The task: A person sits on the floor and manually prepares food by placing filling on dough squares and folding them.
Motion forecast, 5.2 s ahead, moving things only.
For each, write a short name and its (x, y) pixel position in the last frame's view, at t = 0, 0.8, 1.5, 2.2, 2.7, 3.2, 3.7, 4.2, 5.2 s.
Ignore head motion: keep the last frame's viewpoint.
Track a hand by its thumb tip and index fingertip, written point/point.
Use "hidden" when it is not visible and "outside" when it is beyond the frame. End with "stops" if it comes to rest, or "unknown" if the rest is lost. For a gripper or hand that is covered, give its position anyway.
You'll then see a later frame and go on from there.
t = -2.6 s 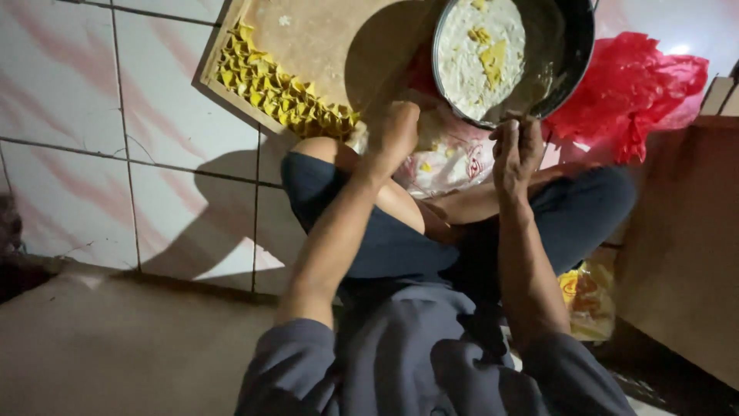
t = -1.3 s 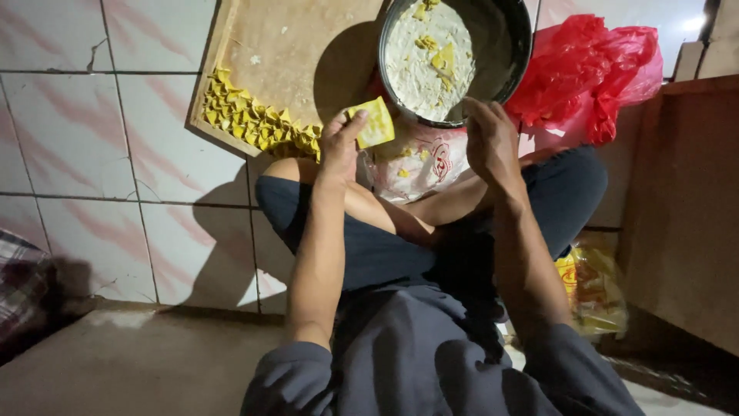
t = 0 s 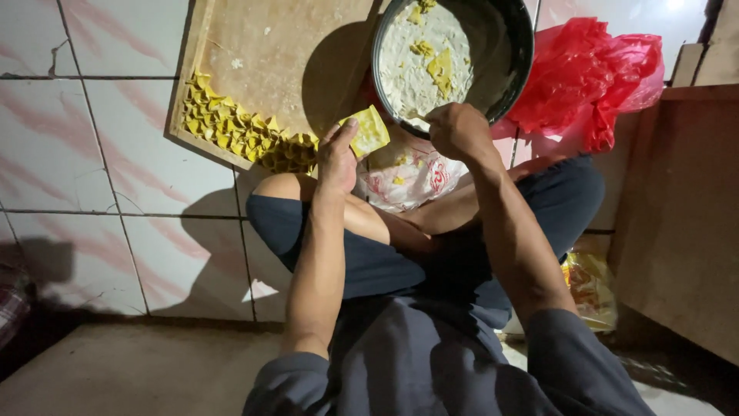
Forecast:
metal fork: (423, 118) (417, 123) (499, 129) (531, 127) (523, 161) (528, 154) (525, 149) (513, 166) (509, 129)
yellow dough square: (366, 132) (399, 107) (395, 135) (437, 164) (448, 179) (446, 186) (443, 190) (438, 196) (452, 184)
left hand: (359, 114)/(358, 123) (372, 92)/(380, 89) (374, 116)/(382, 118) (424, 194)/(425, 169) (437, 190)/(439, 178) (434, 191)/(436, 195) (432, 193)/(435, 197) (430, 196)/(428, 205) (440, 210)/(453, 200)
right hand: (436, 129)/(426, 127) (438, 156)/(434, 140) (458, 159)/(467, 137) (460, 161)/(475, 137) (458, 180)/(467, 171) (452, 183)/(468, 166) (450, 184)/(476, 145) (444, 197)/(468, 153) (457, 180)/(480, 137)

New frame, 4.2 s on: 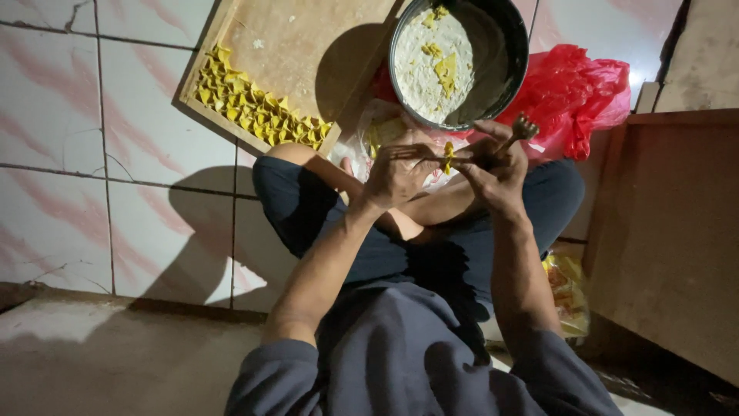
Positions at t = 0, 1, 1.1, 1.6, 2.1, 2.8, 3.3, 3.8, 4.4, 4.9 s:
metal fork: (516, 134) (513, 105) (513, 107) (482, 84) (441, 96) (447, 95) (495, 89) (513, 98) (457, 122) (453, 100)
yellow dough square: (448, 157) (461, 147) (457, 148) (398, 118) (234, 37) (237, 60) (228, 54) stops
yellow dough square: hidden hidden hidden hidden hidden hidden hidden (392, 129) (408, 139) (420, 130)
left hand: (442, 153)/(438, 164) (451, 165)/(464, 154) (446, 159)/(458, 155) (387, 123)/(393, 129) (224, 43)/(235, 46) (239, 66)/(241, 52) (320, 76)/(324, 65) (396, 146)/(399, 146) (407, 143)/(407, 138) (416, 139)/(401, 116)
right hand: (451, 163)/(476, 121) (463, 152)/(486, 113) (461, 152)/(486, 112) (452, 126)/(472, 90) (443, 119)/(444, 111) (445, 123)/(449, 109) (477, 113)/(479, 116) (498, 120)/(497, 116) (443, 135)/(443, 129) (434, 134)/(436, 136)

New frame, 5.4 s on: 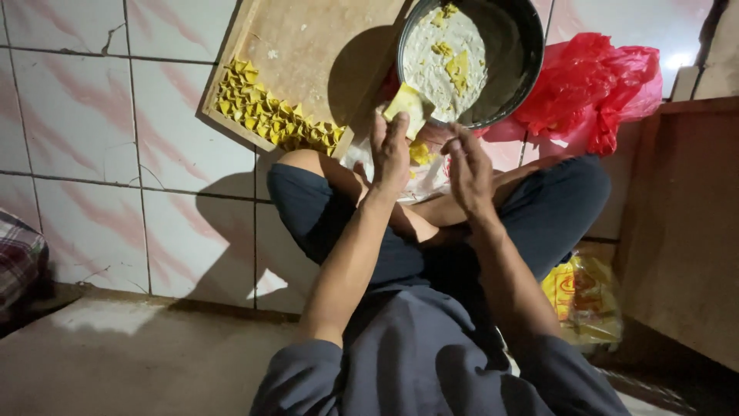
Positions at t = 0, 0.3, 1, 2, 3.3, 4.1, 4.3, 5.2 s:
metal fork: (455, 111) (462, 107) (451, 107) (451, 90) (531, 102) (531, 140) (540, 130) (541, 116)
yellow dough square: (408, 110) (422, 101) (385, 73) (400, 85) (451, 135) (461, 146) (461, 149) (455, 151)
left hand: (400, 121)/(388, 111) (402, 107)/(394, 99) (376, 59)/(379, 74) (383, 69)/(386, 74) (437, 114)/(439, 124) (454, 149)/(450, 141) (452, 155)/(451, 151) (447, 154)/(448, 150)
right hand: (456, 140)/(450, 124) (465, 148)/(460, 121) (453, 112)/(439, 111) (471, 125)/(461, 101) (465, 133)/(471, 126) (465, 156)/(473, 146) (465, 156)/(481, 141) (465, 153)/(498, 111)

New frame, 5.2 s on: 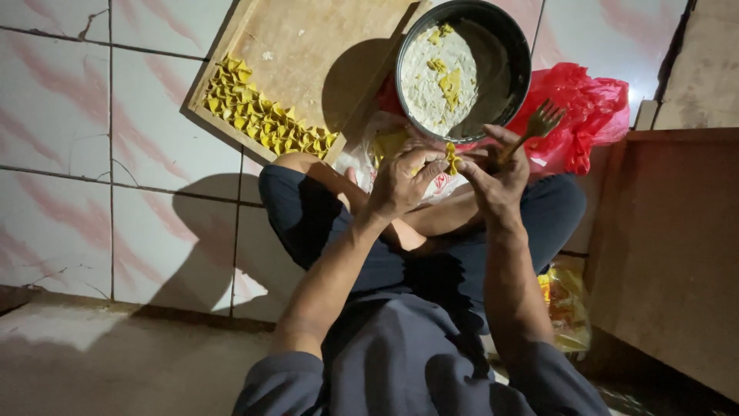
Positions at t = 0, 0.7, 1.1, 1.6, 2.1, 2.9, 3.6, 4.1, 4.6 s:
metal fork: (532, 129) (510, 111) (506, 112) (508, 108) (496, 107) (484, 107) (490, 113) (493, 128) (469, 108)
yellow dough square: (451, 158) (444, 161) (460, 154) (405, 127) (250, 68) (256, 84) hidden hidden hidden
yellow dough square: hidden hidden hidden hidden hidden hidden (386, 136) (405, 156) (399, 136)
left hand: (445, 160)/(445, 157) (438, 165)/(439, 156) (445, 166)/(462, 163) (402, 134)/(405, 129) (242, 64)/(246, 66) (252, 81)/(257, 79) (359, 108)/(366, 100) (401, 137)/(402, 143) (389, 127)/(389, 124)
right hand: (459, 161)/(492, 122) (449, 162)/(484, 118) (451, 159)/(484, 115) (474, 149)/(495, 116) (465, 148)/(478, 124) (456, 141)/(467, 122) (460, 149)/(470, 128) (467, 165)/(475, 139) (484, 143)/(479, 126)

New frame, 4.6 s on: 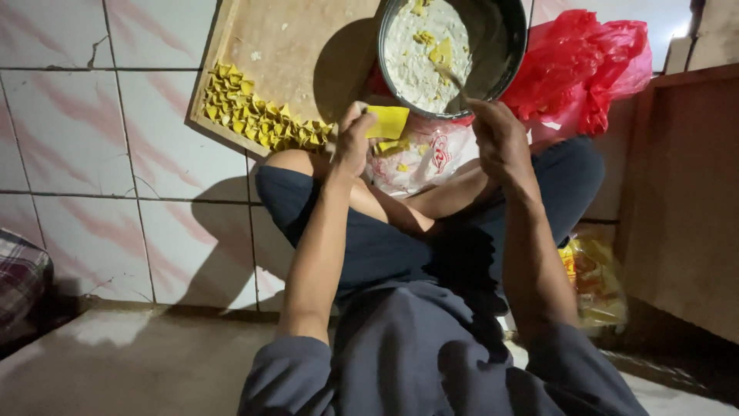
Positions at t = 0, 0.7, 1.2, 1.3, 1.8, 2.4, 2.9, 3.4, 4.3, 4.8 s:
metal fork: (455, 83) (446, 91) (438, 108) (431, 103) (435, 94) (455, 107) (474, 90) (515, 83) (527, 97) (511, 84)
yellow dough square: (386, 122) (364, 112) (361, 111) (358, 112) (393, 90) (390, 82) (423, 115) (434, 118) (444, 135) (438, 134)
left hand: (377, 115)/(378, 111) (361, 101)/(360, 96) (357, 100)/(354, 93) (351, 100)/(350, 104) (371, 75)/(387, 78) (357, 66)/(374, 68) (414, 99)/(416, 111) (430, 124)/(424, 119) (441, 136)/(435, 138) (437, 137)/(438, 128)
right hand: (476, 118)/(468, 100) (455, 103)/(451, 106) (446, 117)/(445, 118) (445, 107)/(436, 104) (458, 125)/(452, 106) (462, 134)/(462, 112) (436, 113)/(440, 102) (459, 118)/(470, 100) (454, 132)/(479, 102) (452, 133)/(479, 91)

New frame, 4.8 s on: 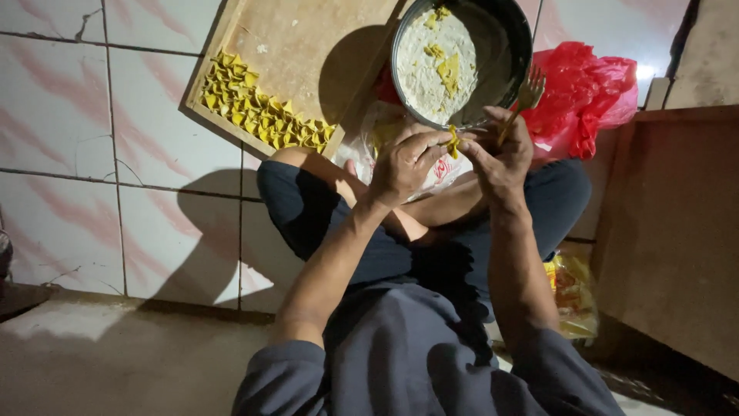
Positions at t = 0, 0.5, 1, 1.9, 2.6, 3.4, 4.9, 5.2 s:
metal fork: (523, 102) (514, 102) (497, 94) (475, 93) (468, 91) (478, 92) (493, 117) (456, 137)
yellow dough square: (453, 142) (450, 147) (443, 141) (262, 83) (265, 92) hidden hidden hidden
yellow dough square: hidden hidden hidden (386, 133) (386, 133) (386, 133) (401, 147) (411, 144)
left hand: (450, 146)/(453, 136) (443, 149)/(449, 143) (444, 151)/(458, 146) (259, 79)/(261, 83) (264, 87)/(266, 82) (261, 81)/(263, 62) (404, 150)/(399, 145) (400, 150)/(398, 154)
right hand: (462, 143)/(491, 105) (456, 145)/(492, 97) (454, 139)/(485, 90) (455, 132)/(474, 100) (449, 129)/(467, 99) (457, 130)/(475, 102) (469, 151)/(483, 122) (442, 161)/(444, 152)

